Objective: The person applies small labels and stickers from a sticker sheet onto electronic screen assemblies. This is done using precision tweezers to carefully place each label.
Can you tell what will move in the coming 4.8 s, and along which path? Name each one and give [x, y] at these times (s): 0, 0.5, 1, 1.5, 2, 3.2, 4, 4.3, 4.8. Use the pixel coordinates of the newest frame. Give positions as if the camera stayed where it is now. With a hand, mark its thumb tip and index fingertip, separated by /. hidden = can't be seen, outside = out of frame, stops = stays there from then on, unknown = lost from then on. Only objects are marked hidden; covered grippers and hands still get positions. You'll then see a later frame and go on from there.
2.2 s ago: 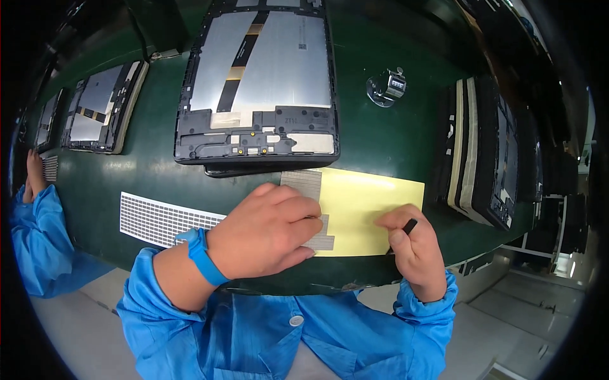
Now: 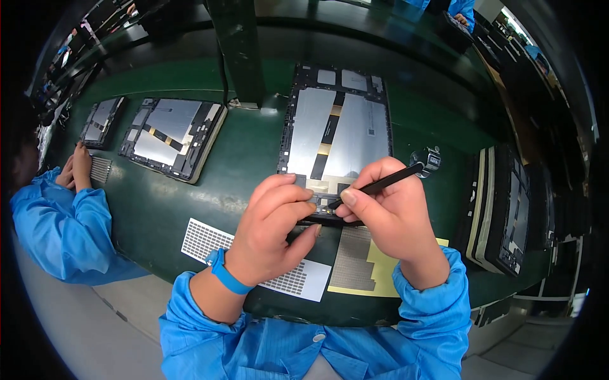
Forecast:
black precision tweezers: [377, 185] [390, 224] [410, 267] [411, 265] [400, 196] [401, 209] [348, 267] [347, 279] [407, 246]
left hand: [309, 229]/[313, 208] [316, 239]/[323, 214] [328, 269]/[306, 210] [332, 288]/[342, 252] [315, 237]/[320, 206] [309, 244]/[319, 209] [300, 267]/[290, 256] [302, 266]/[291, 255] [305, 271]/[289, 261]
right hand: [348, 195]/[357, 188] [350, 224]/[360, 216] [396, 271]/[402, 268] [397, 269]/[402, 266] [378, 206]/[386, 198] [372, 217]/[379, 208] [325, 274]/[331, 268] [325, 280]/[330, 277] [375, 246]/[388, 239]

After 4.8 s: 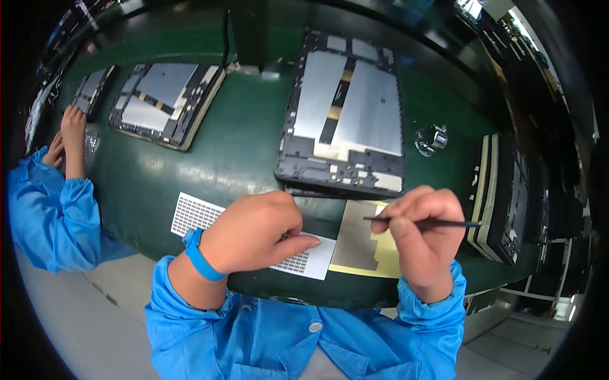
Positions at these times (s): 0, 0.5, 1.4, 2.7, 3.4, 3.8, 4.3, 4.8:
black precision tweezers: [422, 222] [411, 182] [426, 181] [394, 239] [445, 226] [415, 241] [409, 250] [431, 230]
black and silver screen assembly: [345, 108] [345, 108] [352, 106] [157, 74] [96, 79] stops
left hand: [306, 247]/[289, 237] [305, 217]/[306, 179] [300, 166]/[291, 129] [158, 99]/[167, 90] [192, 175]/[183, 185] [344, 264]/[355, 250] [345, 264]/[354, 248] [329, 240]/[342, 228]
right hand: [388, 221]/[403, 213] [376, 186]/[386, 181] [405, 169]/[415, 155] [375, 254]/[381, 246] [432, 231]/[424, 214] [405, 241]/[407, 237] [394, 252]/[397, 250] [420, 226]/[424, 221]

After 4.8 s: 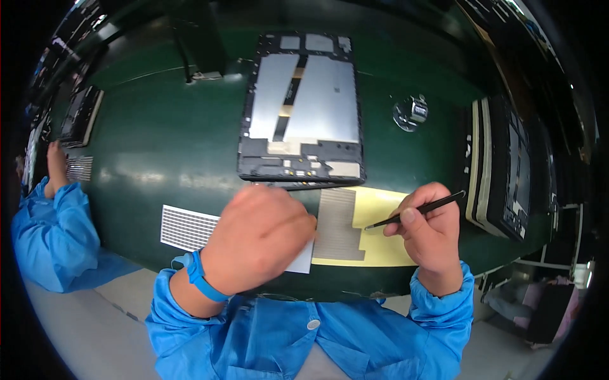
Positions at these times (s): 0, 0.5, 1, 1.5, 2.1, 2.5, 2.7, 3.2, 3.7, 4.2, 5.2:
black precision tweezers: [415, 211] [340, 146] [340, 159] [332, 229] [332, 240] [376, 160] [362, 157] [358, 182] [404, 238] [404, 239] [366, 153]
left hand: [302, 234]/[309, 221] [280, 200]/[275, 175] [283, 206]/[282, 175] [284, 221]/[288, 170] [294, 214]/[289, 166] [285, 207]/[285, 172] [285, 207]/[287, 172] [282, 208]/[288, 174] [290, 236]/[296, 200] [311, 278]/[323, 248] [282, 206]/[279, 169]
right hand: [400, 209]/[405, 202] [313, 153]/[323, 146] [310, 169]/[317, 162] [312, 237]/[317, 231] [307, 251]/[313, 247] [340, 171]/[348, 164] [331, 164]/[339, 158] [322, 187]/[330, 178] [393, 241]/[397, 237] [392, 238]/[396, 236] [337, 157]/[346, 152]

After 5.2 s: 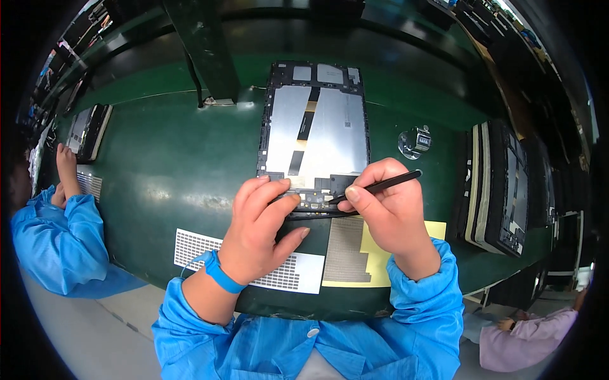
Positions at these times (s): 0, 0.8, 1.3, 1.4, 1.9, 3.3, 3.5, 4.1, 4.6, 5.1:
black precision tweezers: [376, 187] [378, 198] [378, 212] [383, 203] [385, 174] [395, 180] [391, 178] [412, 170] [414, 257] [403, 261]
black and silver screen assembly: [315, 131] [315, 131] [315, 131] [315, 131] [314, 134] [146, 144] stops
left hand: [296, 232]/[296, 200] [294, 234]/[297, 199] [294, 237]/[297, 201] [295, 235]/[297, 200] [271, 190]/[261, 161] [159, 163]/[162, 161] [165, 167]/[164, 190] [299, 240]/[287, 220] [334, 272]/[345, 244] [334, 273]/[344, 246]
right hand: [350, 190]/[358, 185] [348, 203]/[356, 199] [348, 217]/[356, 211] [356, 209]/[364, 200] [373, 176]/[372, 163] [376, 172]/[381, 160] [372, 174]/[378, 161] [401, 167]/[397, 155] [400, 253]/[402, 250] [381, 268]/[389, 264]

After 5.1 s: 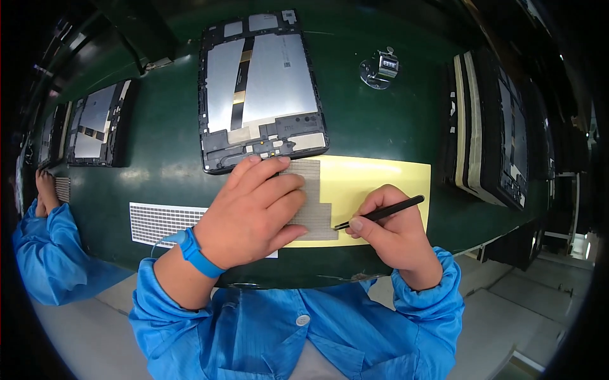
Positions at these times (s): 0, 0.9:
black precision tweezers: [380, 213] [311, 123]
left hand: [296, 232]/[302, 197] [248, 194]/[245, 164]
right hand: [353, 222]/[363, 217] [278, 138]/[291, 126]

